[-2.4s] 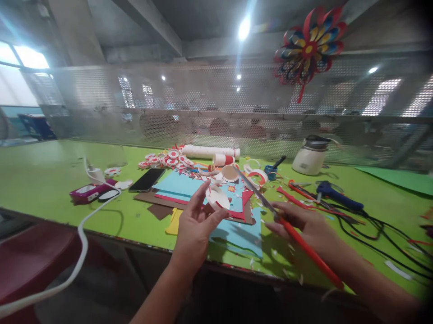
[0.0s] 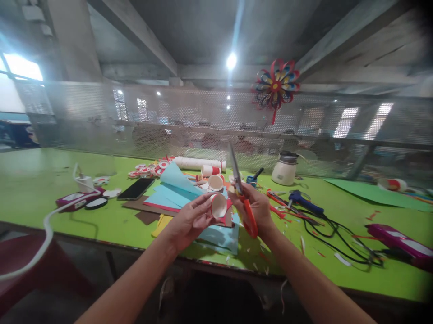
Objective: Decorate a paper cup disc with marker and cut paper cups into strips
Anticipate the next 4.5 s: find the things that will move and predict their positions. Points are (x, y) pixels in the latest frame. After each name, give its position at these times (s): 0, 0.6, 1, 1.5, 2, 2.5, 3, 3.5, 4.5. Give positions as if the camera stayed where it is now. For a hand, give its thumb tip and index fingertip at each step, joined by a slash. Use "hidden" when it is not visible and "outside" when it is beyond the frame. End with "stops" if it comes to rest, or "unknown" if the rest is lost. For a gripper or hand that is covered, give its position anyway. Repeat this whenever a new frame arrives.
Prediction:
large scissors with red and yellow handles: (242, 194) (237, 198) (247, 214) (254, 236) (255, 258) (256, 256) (249, 259) stops
red and white paper cup base disc: (219, 206) (203, 192) (202, 193) (198, 193) (200, 200) (195, 199) (196, 201) (198, 203) (201, 205)
left hand: (213, 200)/(218, 194) (201, 192)/(207, 179) (208, 201)/(199, 175) (195, 195)/(199, 179) (195, 203)/(204, 187) (190, 200)/(200, 183) (189, 203)/(202, 185) (192, 205)/(202, 189) (197, 209)/(206, 193)
right hand: (228, 196)/(229, 187) (231, 199)/(228, 208) (242, 216)/(236, 221) (249, 233)/(246, 246) (246, 266)/(239, 263) (244, 264)/(236, 254) (237, 270)/(232, 266) (238, 271)/(233, 266) (237, 270)/(238, 272)

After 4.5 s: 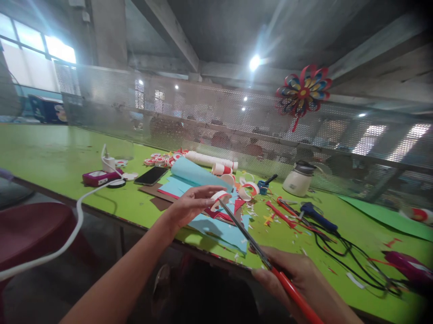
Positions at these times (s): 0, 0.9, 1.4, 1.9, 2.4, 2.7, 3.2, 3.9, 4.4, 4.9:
large scissors with red and yellow handles: (266, 261) (270, 268) (275, 265) (272, 261) (270, 261) (270, 261) (269, 262) (269, 270) (258, 271) (255, 267)
left hand: (215, 203)/(224, 189) (219, 209)/(227, 196) (218, 209)/(228, 194) (220, 212)/(231, 197) (220, 212)/(231, 199) (220, 212)/(231, 198) (221, 212)/(231, 199) (220, 212)/(229, 196) (225, 216)/(231, 196) (226, 217)/(232, 196)
right hand: (253, 267)/(249, 269) (255, 275)/(262, 291) (268, 272)/(272, 300) (270, 266)/(257, 281) (271, 262)/(254, 277) (271, 263)/(253, 279) (267, 264)/(252, 282) (266, 277)/(253, 283) (247, 275)/(243, 279) (246, 272)/(240, 275)

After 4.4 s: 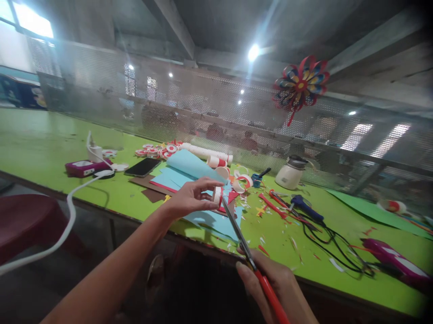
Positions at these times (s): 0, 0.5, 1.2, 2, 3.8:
large scissors with red and yellow handles: (250, 259) (247, 256) (247, 257) (244, 254) (259, 267)
right hand: (238, 264)/(234, 267) (238, 261)/(232, 263) (236, 264)/(229, 257) (233, 258)/(229, 251) (248, 274)/(242, 269)

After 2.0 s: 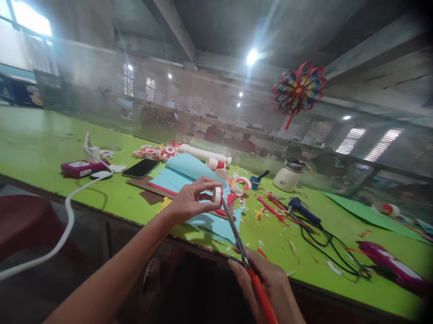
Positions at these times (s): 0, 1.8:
large scissors with red and yellow handles: (244, 257) (259, 271)
right hand: (233, 262)/(229, 255) (248, 279)/(242, 273)

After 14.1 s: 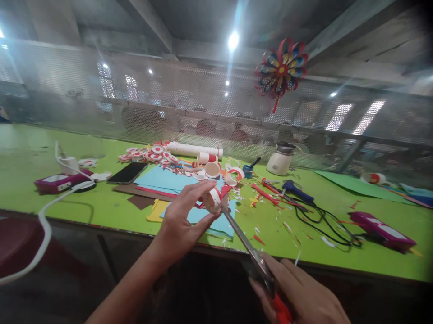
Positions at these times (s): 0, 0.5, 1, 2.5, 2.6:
large scissors with red and yellow handles: hidden (271, 274) (275, 268) hidden (284, 281)
left hand: (216, 213)/(217, 185) (219, 218)/(218, 189) (219, 218)/(216, 190) (219, 213)/(208, 189) (219, 214)/(208, 189)

